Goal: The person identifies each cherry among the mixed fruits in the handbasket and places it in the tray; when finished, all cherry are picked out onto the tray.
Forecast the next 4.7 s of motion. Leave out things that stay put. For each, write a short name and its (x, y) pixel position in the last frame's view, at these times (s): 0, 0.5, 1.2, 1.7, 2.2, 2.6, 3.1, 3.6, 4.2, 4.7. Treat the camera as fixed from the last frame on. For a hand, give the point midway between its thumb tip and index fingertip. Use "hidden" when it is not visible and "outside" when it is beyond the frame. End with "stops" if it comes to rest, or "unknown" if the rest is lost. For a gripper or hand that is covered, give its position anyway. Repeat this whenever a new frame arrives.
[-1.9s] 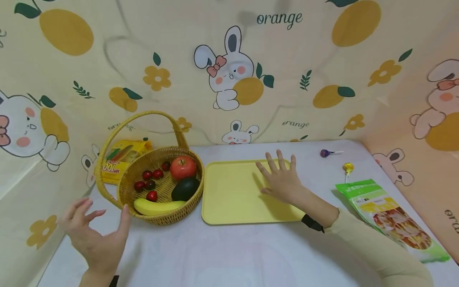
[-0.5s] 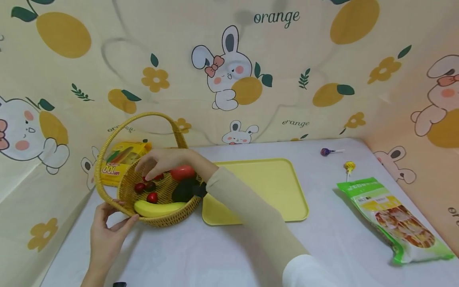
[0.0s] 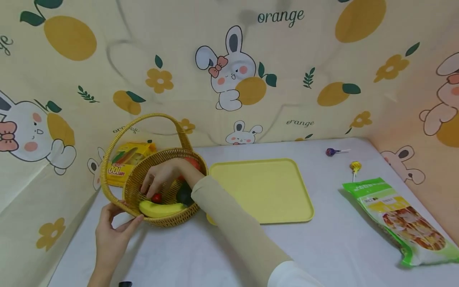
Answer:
red cherry: (156, 198) (154, 191) (151, 182) (215, 157) (216, 165) stops
right hand: (149, 195) (154, 199) (154, 183) (216, 158) (219, 167) (218, 170) (196, 146) (141, 178) (150, 189) (151, 194)

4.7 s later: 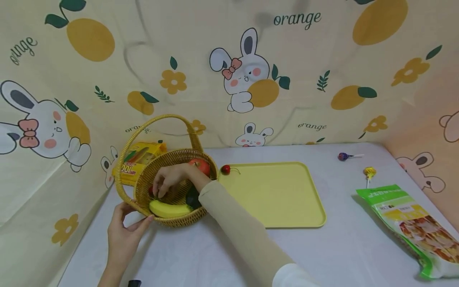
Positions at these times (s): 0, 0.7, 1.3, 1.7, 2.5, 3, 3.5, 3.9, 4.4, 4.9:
red cherry: hidden (237, 157) (254, 168) stops
red cherry: (152, 191) (152, 191) (152, 191) (152, 191) (152, 191) (152, 191) (157, 191) (161, 192) (192, 160) (229, 177)
right hand: (162, 194) (238, 160) (257, 170) (254, 166) (147, 180) (146, 190) (155, 199) (163, 194) (188, 166) (229, 178)

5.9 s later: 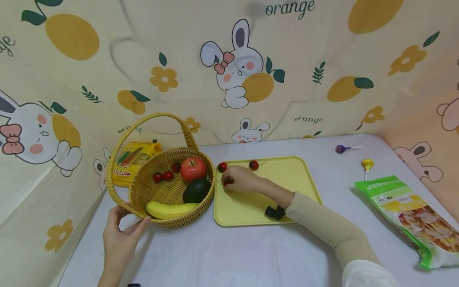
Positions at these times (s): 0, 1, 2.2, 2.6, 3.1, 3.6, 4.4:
red cherry: (176, 167) (176, 167) hidden hidden hidden (169, 165) (256, 177)
right hand: (229, 187) (165, 168) (160, 170) (162, 179) (163, 186) (173, 171) (259, 180)

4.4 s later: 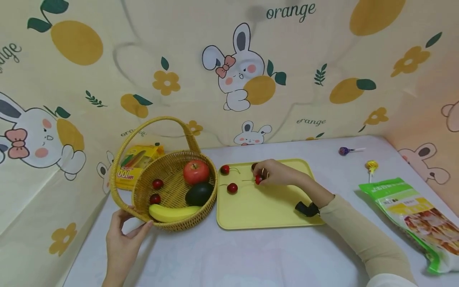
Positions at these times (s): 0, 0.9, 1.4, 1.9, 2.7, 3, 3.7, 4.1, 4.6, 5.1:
red cherry: (155, 199) (155, 199) (155, 199) (155, 199) (158, 198) (158, 183) (233, 203) (232, 205) (232, 207) (233, 209)
right hand: (261, 182) (224, 167) (146, 187) (149, 199) (160, 200) (162, 188) (235, 206) (235, 208) (235, 211) (185, 175)

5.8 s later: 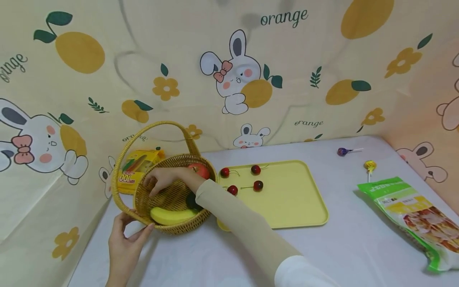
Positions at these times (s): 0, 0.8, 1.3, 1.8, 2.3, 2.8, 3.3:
red cherry: (160, 196) (161, 204) (162, 178) (234, 176) (259, 198) (259, 203) (259, 204)
right hand: (151, 191) (164, 206) (166, 181) (235, 181) (261, 201) (261, 205) (262, 207)

